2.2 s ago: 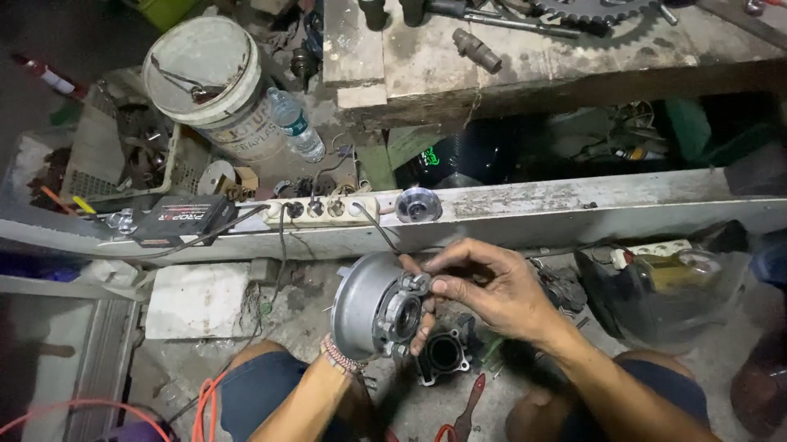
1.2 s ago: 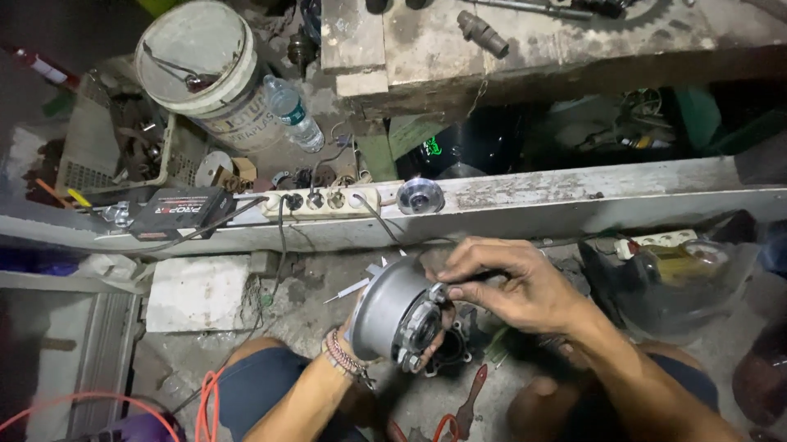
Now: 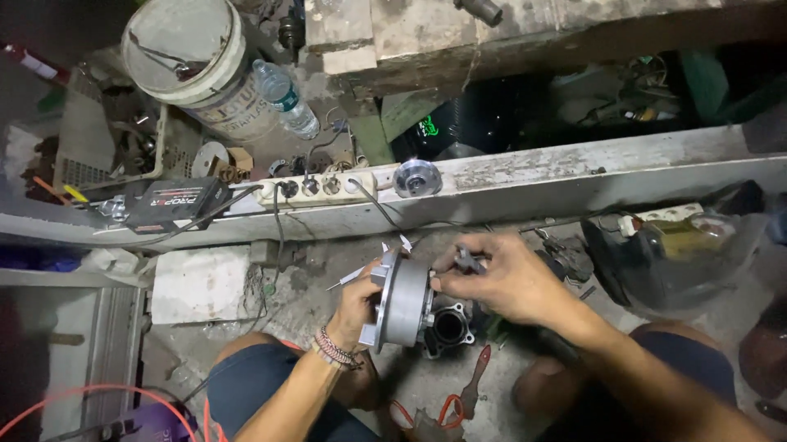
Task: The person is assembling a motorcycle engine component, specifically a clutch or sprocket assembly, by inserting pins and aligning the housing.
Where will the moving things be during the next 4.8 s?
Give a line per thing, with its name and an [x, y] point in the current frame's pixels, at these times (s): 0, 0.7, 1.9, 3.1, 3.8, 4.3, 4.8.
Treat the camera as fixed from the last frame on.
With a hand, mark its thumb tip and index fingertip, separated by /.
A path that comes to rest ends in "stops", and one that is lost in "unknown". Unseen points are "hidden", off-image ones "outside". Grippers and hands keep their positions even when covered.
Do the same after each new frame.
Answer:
small open-end wrench: [471, 262] [470, 283] [478, 259] [479, 263] [473, 259] [472, 259] [475, 249]
left hand: [388, 286]/[401, 268] [391, 287]/[401, 263] [393, 273]/[409, 265] [394, 278]/[416, 274] [395, 276]/[413, 279] [402, 279]/[412, 281] [407, 281]/[409, 283]
right hand: [438, 293]/[439, 277] [439, 283]/[437, 281] [439, 286]/[437, 269] [436, 288]/[439, 262] [442, 271]/[435, 269] [441, 272]/[433, 266] [436, 281]/[443, 266]

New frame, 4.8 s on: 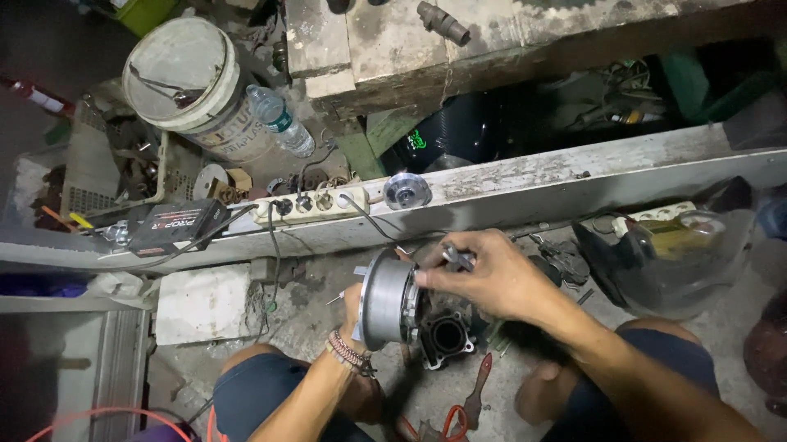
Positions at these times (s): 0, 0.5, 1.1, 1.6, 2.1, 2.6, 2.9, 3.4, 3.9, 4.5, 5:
left hand: [399, 292]/[402, 293] [401, 296]/[398, 298] [404, 301]/[395, 305] [406, 304]/[394, 308] [408, 301]/[396, 304] [408, 291]/[407, 295] [404, 279]/[410, 283] [397, 273]/[413, 272] [399, 276]/[412, 275] [399, 279]/[407, 280] [399, 277]/[404, 278]
right hand: [420, 289]/[428, 275] [419, 288]/[428, 272] [423, 292]/[427, 275] [427, 271]/[425, 267] [428, 264]/[427, 270] [420, 284]/[427, 267] [430, 254]/[433, 267] [420, 285]/[424, 271] [422, 286]/[422, 256] [421, 283]/[422, 261] [430, 262]/[428, 265]

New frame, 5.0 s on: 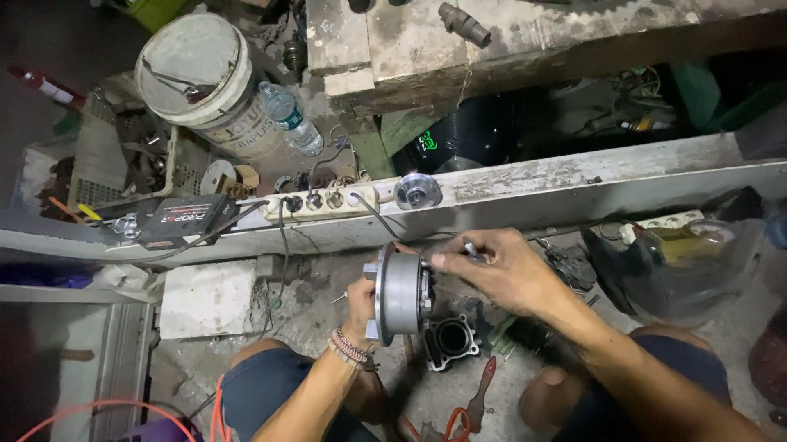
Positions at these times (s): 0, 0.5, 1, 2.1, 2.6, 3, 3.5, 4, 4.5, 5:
small open-end wrench: [475, 253] [481, 238] [472, 251] [470, 259] [463, 262] [471, 262] [472, 260] [466, 262] stops
left hand: [409, 278]/[414, 279] [407, 273]/[409, 276] [407, 281]/[406, 284] [409, 285]/[403, 291] [406, 286]/[397, 293] [397, 286]/[393, 296] [394, 283]/[390, 294] [389, 270]/[391, 269] [385, 281]/[387, 284] [390, 279]/[387, 294]
right hand: [443, 263]/[440, 266] [435, 255]/[436, 221] [428, 257]/[430, 231] [422, 266]/[424, 240] [427, 263]/[427, 263] [426, 269]/[427, 242] [425, 266]/[425, 232] [423, 270]/[424, 244] stops

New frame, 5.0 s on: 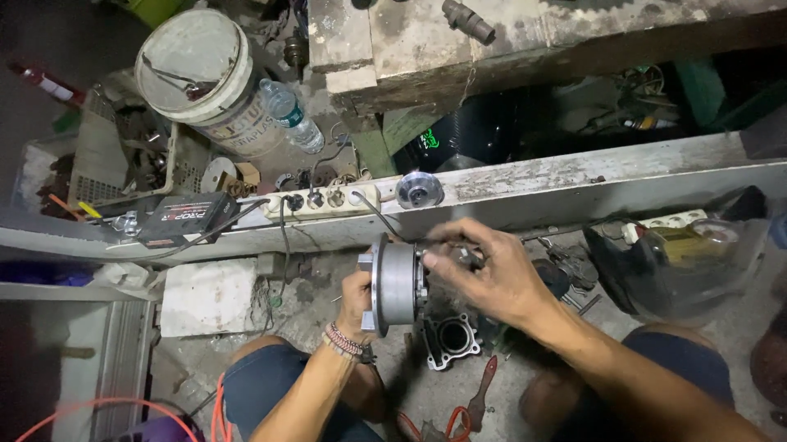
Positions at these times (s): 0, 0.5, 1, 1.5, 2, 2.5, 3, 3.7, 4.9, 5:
silver metal sprocket hub: [393, 284] [396, 287] [381, 287] [383, 295] [410, 312] [410, 297] [418, 298] stops
small open-end wrench: [467, 257] [464, 256] [465, 246] [467, 271] [472, 288] [478, 281] [471, 281] [467, 293] [489, 268] [485, 259]
left hand: [393, 278]/[391, 292] [394, 278]/[398, 283] [392, 284]/[390, 290] [400, 282]/[400, 282] [407, 272]/[411, 266] [358, 248]/[392, 233] [425, 300]/[406, 239] [441, 317]/[419, 242] [419, 290]/[412, 249] [415, 287]/[408, 249]
right hand: [430, 264]/[430, 246] [434, 255]/[433, 251] [438, 263]/[451, 222] [434, 291]/[423, 251] [445, 336]/[425, 261] [437, 326]/[439, 254] [435, 324]/[443, 257] [435, 337]/[438, 264] [450, 288]/[444, 257] [467, 288]/[457, 239]

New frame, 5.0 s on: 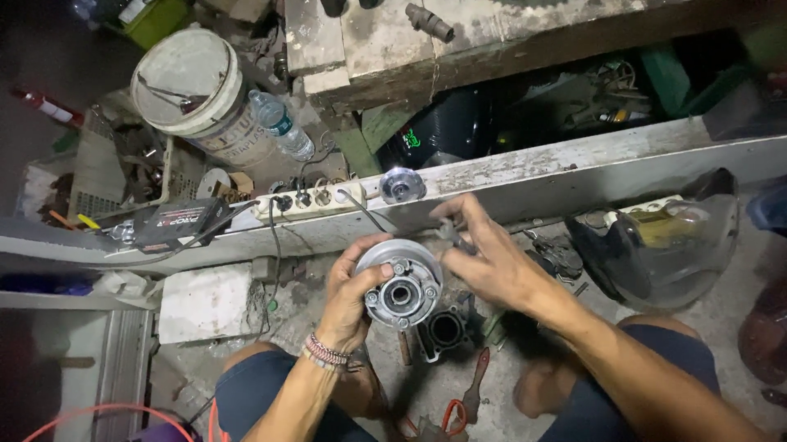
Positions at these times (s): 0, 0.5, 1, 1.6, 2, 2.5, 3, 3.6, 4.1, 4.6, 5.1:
silver metal sprocket hub: [398, 285] [396, 283] [400, 284] [402, 285] [386, 272] [390, 275] [404, 301] [391, 280] [386, 274] [403, 299] [406, 315]
small open-end wrench: [456, 238] [436, 251] [428, 255] [430, 258] [421, 257] [434, 248] [434, 274] [424, 264] [427, 258] [434, 273] [441, 292]
left hand: [393, 269]/[388, 236] [394, 264]/[384, 237] [398, 264]/[390, 239] [400, 266]/[392, 242] [397, 259]/[373, 234] [394, 257]/[377, 234] [412, 283]/[407, 256] [397, 262]/[382, 237] [390, 255]/[371, 232] [409, 278]/[405, 253] [415, 292]/[415, 267]
right hand: [440, 265]/[431, 222] [423, 262]/[416, 240] [419, 267]/[410, 253] [425, 269]/[411, 257] [411, 277]/[411, 248] [424, 266]/[416, 239] [435, 286]/[413, 276] [414, 282]/[410, 259] [415, 277]/[416, 250] [435, 283]/[411, 274] [441, 294]/[413, 293]

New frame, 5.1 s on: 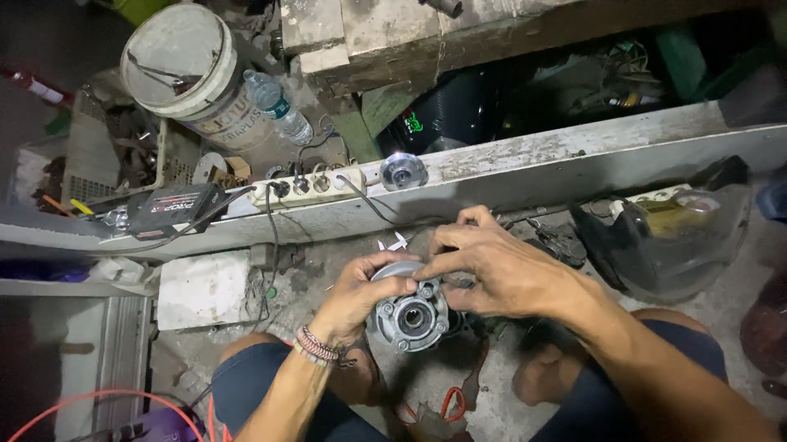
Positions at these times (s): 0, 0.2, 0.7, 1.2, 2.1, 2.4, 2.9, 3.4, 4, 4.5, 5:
silver metal sprocket hub: [408, 307] [407, 304] [389, 272] [390, 279] [402, 299] [391, 272] [391, 276] [402, 301] [395, 284] [387, 267] [403, 298]
small open-end wrench: [445, 285] [443, 281] [425, 258] [437, 250] [436, 270] [427, 256] [439, 251] [438, 275] [435, 265] [436, 248] [437, 275]
left hand: [417, 284]/[417, 257] [413, 281]/[413, 255] [394, 250]/[379, 226] [397, 256]/[388, 232] [407, 271]/[405, 248] [394, 251]/[382, 229] [395, 257]/[384, 233] [407, 276]/[405, 250] [404, 262]/[396, 237] [391, 248]/[372, 224] [409, 271]/[402, 247]
right hand: [445, 287]/[416, 286] [443, 287]/[420, 282] [412, 281]/[406, 249] [433, 261]/[416, 242] [439, 276]/[414, 277] [427, 273]/[419, 249] [430, 265]/[422, 238] [440, 283]/[418, 279] [427, 277]/[416, 260] [427, 264]/[426, 240] [441, 281]/[415, 278]

